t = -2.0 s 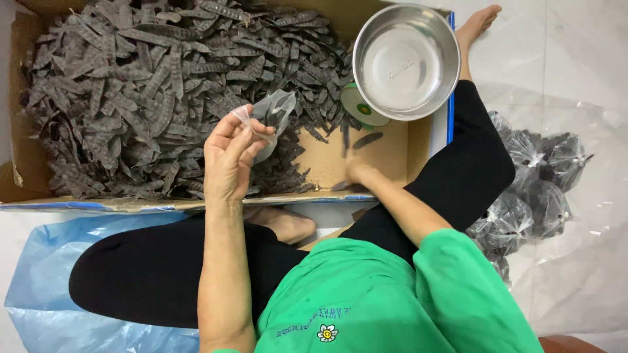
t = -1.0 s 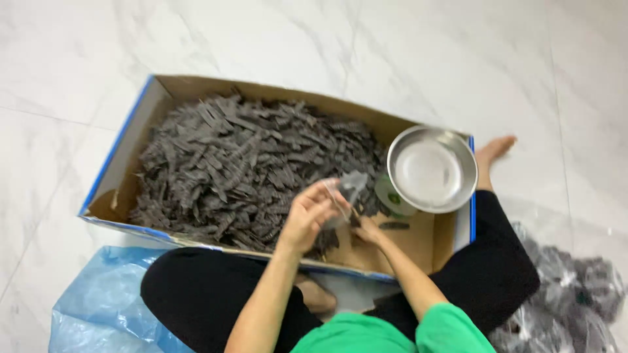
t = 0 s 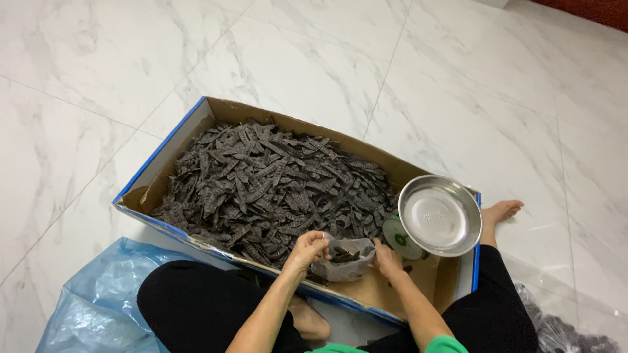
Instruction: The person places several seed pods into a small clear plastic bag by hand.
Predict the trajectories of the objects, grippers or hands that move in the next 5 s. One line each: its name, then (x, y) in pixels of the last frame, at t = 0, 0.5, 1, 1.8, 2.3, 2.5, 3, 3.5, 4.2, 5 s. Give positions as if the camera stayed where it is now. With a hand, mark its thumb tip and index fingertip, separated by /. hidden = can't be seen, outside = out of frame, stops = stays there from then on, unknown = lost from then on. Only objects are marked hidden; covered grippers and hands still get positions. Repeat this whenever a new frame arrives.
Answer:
small clear plastic bag: (346, 259) (344, 263) (346, 262) (349, 259) (346, 240) (340, 233) (338, 284) stops
few dark seed pods: hidden hidden (396, 257) (341, 255) hidden hidden hidden hidden hidden hidden
left hand: (326, 240)/(328, 239) (324, 238)/(325, 237) (323, 234)/(321, 226) (332, 239)/(331, 231) (331, 225)/(332, 218) (332, 234)/(335, 227) (328, 253)/(328, 246) (333, 251)/(328, 243) (328, 252)/(323, 243) (327, 250)/(314, 241)
right hand: (380, 256)/(376, 240) (378, 262)/(380, 260) (394, 262)/(399, 257) (335, 266)/(330, 256) (334, 226)/(332, 226) (344, 203)/(344, 199) (300, 210)/(313, 200) (314, 208)/(320, 203) (310, 220)/(313, 214) (312, 221)/(312, 214)

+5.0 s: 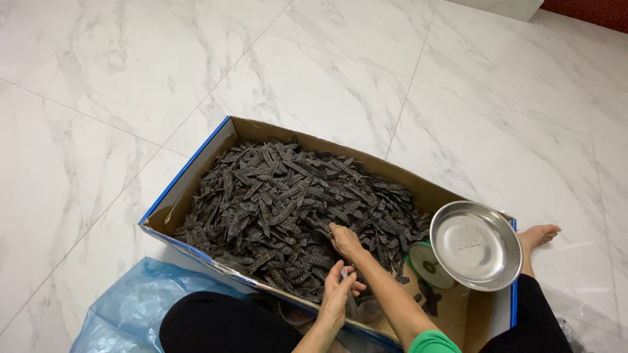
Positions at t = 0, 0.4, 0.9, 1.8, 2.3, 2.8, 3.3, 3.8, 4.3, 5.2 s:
small clear plastic bag: (365, 304) (373, 294) (373, 302) (353, 295) (354, 288) (379, 286) (363, 292) (373, 288) (371, 294) (370, 283)
handful of dark seed pods: (327, 235) (363, 239) (366, 296) hidden hidden hidden hidden hidden hidden hidden
handful of dark seed pods: hidden hidden hidden hidden (289, 187) (288, 199) (317, 215) (390, 227) (361, 274) (367, 277)
left hand: (352, 273)/(338, 262) (353, 268)/(341, 255) (351, 273)/(339, 261) (363, 283)/(366, 274) (381, 282)/(384, 273) (382, 287)/(387, 281) (366, 283)/(367, 268) (349, 268)/(344, 254) (344, 261)/(337, 251) (351, 267)/(346, 253)
right hand: (335, 239)/(334, 231) (361, 243)/(360, 241) (369, 298)/(355, 288) (300, 222)/(291, 211) (280, 197)/(296, 184) (291, 215)/(291, 202) (324, 226)/(325, 211) (384, 245)/(385, 230) (367, 284)/(363, 266) (366, 293)/(370, 264)

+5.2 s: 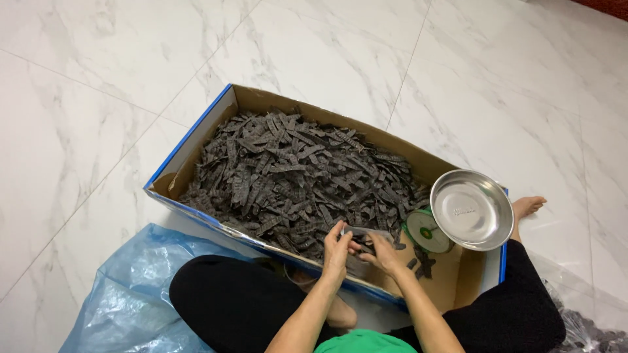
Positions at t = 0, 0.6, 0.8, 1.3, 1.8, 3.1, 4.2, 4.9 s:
small clear plastic bag: (367, 251) (387, 274) (388, 275) (398, 279) (398, 273) (397, 272) (400, 276) (395, 273)
left hand: (350, 235)/(344, 223) (367, 247)/(364, 239) (367, 249)/(365, 242) (380, 285)/(379, 274) (383, 287)/(383, 275) (383, 287)/(382, 275) (383, 281)/(380, 270) (385, 286)/(382, 275)
right hand: (363, 261)/(366, 235) (413, 286)/(412, 282) (417, 290)/(415, 288) (322, 241)/(329, 229) (306, 246)/(303, 237) (299, 255)/(307, 236) (315, 233)/(318, 226) (295, 249)/(299, 241)

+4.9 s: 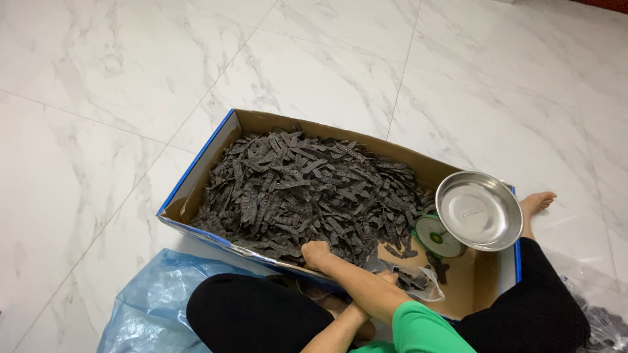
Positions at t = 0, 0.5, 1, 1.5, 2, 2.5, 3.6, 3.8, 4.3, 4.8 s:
small clear plastic bag: (408, 280) (406, 277) (407, 279) (408, 281) (400, 279) (389, 264) (403, 269) (400, 265) (397, 272) (394, 271)
handful of dark seed pods: hidden (307, 250) (309, 254) (318, 243) (387, 218) (405, 240) hidden hidden hidden hidden
few dark seed pods: hidden hidden hidden hidden hidden (449, 253) (442, 266) (440, 268) (433, 275) (438, 268)
left hand: (400, 294)/(395, 283) (399, 295)/(394, 283) (398, 294)/(393, 284) (393, 273)/(393, 266) (372, 276)/(371, 269) (366, 237)/(365, 226) (375, 245)/(375, 240) (371, 245)/(371, 240) stops
right hand: (306, 265)/(309, 256) (308, 266)/(310, 248) (310, 268)/(314, 260) (333, 250)/(330, 243) (382, 227)/(384, 223) (400, 252)/(401, 245) (438, 263)/(444, 274) (431, 250)/(446, 261) (430, 265)/(436, 265) (412, 271)/(418, 271)

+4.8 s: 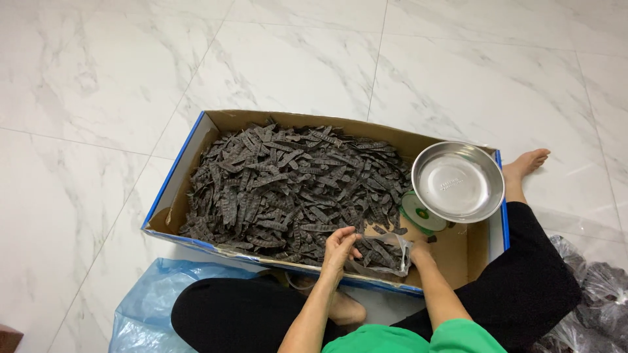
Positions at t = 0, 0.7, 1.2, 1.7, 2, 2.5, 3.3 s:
few dark seed pods: (424, 245) (428, 234) (373, 235) hidden hidden hidden hidden
left hand: (353, 235)/(353, 228) (353, 232)/(352, 223) (350, 230)/(349, 222) (368, 248)/(371, 244) (369, 248)/(373, 244) (382, 253)/(384, 249) (379, 250)/(386, 246)
right hand: (405, 248)/(412, 247) (424, 240)/(432, 226) (379, 239)/(380, 232) (309, 243)/(302, 222) (310, 262)/(305, 240) (294, 253)/(298, 247) (309, 248)/(314, 228)

